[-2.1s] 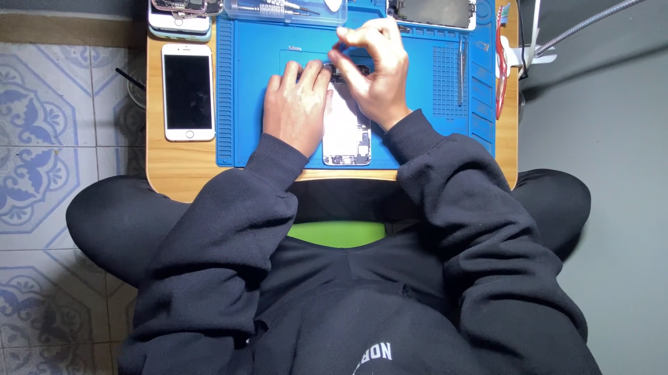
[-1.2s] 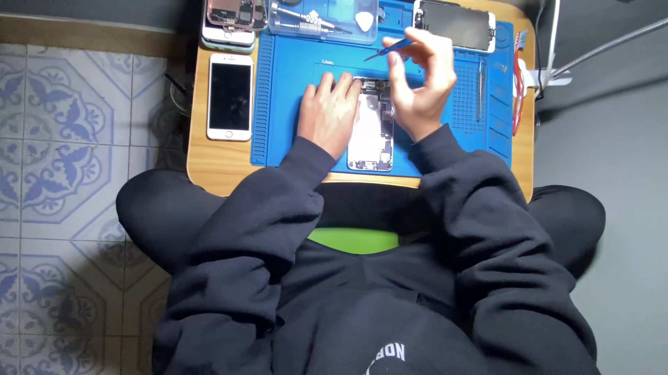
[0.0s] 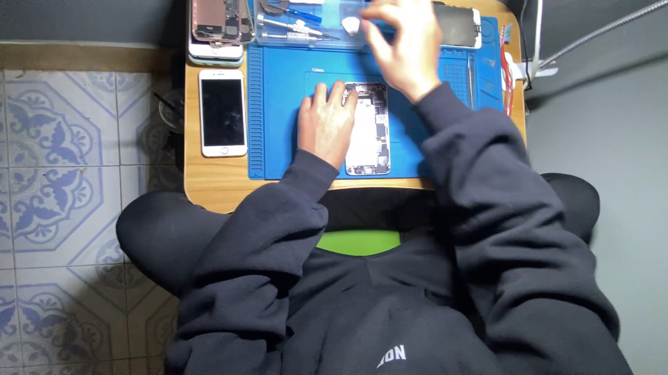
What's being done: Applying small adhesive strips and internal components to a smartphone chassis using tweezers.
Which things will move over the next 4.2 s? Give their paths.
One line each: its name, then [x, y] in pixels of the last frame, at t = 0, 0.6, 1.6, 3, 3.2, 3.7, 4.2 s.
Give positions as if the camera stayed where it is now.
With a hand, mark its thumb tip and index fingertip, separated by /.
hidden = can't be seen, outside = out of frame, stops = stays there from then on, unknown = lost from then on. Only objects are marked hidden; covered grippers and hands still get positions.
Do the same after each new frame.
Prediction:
metal tweezers: [471, 80] [470, 81] [473, 79] [367, 51] [348, 51] stops
left hand: [346, 109]/[350, 91] [348, 107]/[351, 89] [350, 108]/[354, 92] [351, 133]/[346, 109] stops
right hand: [363, 25]/[364, 18] [465, 85]/[471, 74] [452, 84]/[459, 83] [350, 52]/[351, 51] [334, 54]/[338, 54] [333, 52]/[335, 51] [334, 48]/[339, 53]

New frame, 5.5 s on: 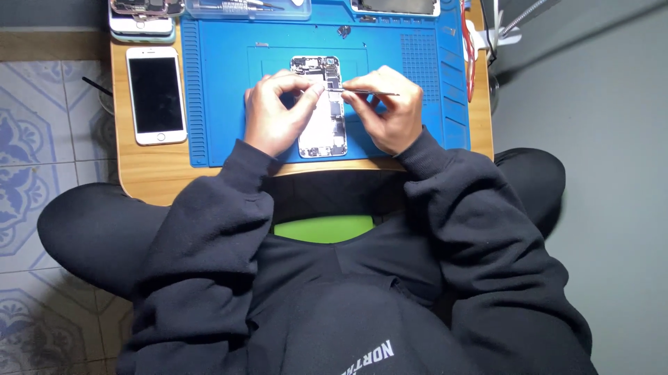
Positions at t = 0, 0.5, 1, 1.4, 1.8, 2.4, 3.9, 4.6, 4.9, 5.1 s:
metal tweezers: [364, 92] [379, 80] [363, 90] [364, 94] stops
right hand: [343, 94]/[345, 86] [359, 86]/[357, 77] [344, 95]/[343, 86] [344, 98]/[343, 89] [340, 99]/[341, 93] stops

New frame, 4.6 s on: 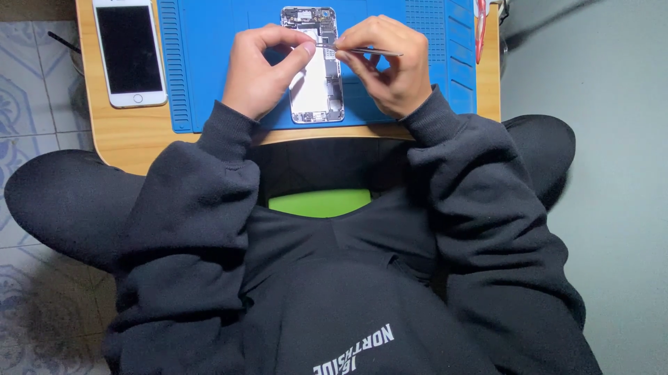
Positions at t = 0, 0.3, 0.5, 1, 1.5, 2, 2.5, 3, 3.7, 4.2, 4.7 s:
metal tweezers: [363, 50] [364, 51] [365, 49] [365, 51] [370, 47] [371, 45] [367, 48] [364, 50] [367, 42] [375, 24] [375, 24]
right hand: [334, 53]/[339, 47] [335, 53]/[340, 47] [337, 53]/[342, 46] [337, 55]/[340, 48] [339, 54]/[344, 48] [340, 53]/[344, 48] [338, 55]/[341, 48] [338, 56]/[341, 49] [342, 50]/[342, 44] [352, 32]/[352, 23] [351, 34]/[352, 26]

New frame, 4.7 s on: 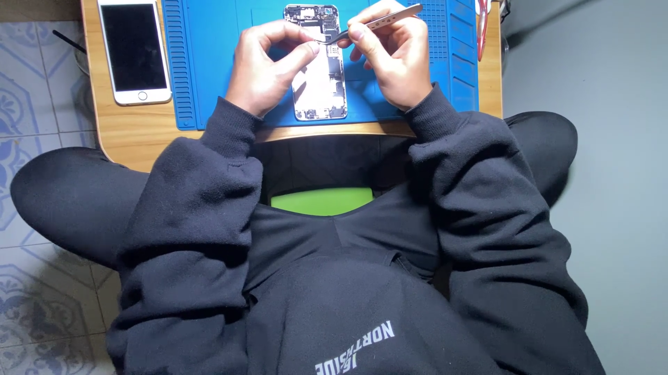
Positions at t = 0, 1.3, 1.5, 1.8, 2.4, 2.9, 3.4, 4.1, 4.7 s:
metal tweezers: [376, 23] [376, 25] [378, 23] [374, 27] [370, 36] stops
right hand: [352, 33]/[353, 25] [352, 33]/[352, 26] [353, 32]/[353, 22] [346, 37]/[350, 27] [340, 46]/[343, 37] [340, 47]/[343, 40] [340, 48]/[343, 41] [339, 47]/[342, 40] [343, 45]/[348, 36]

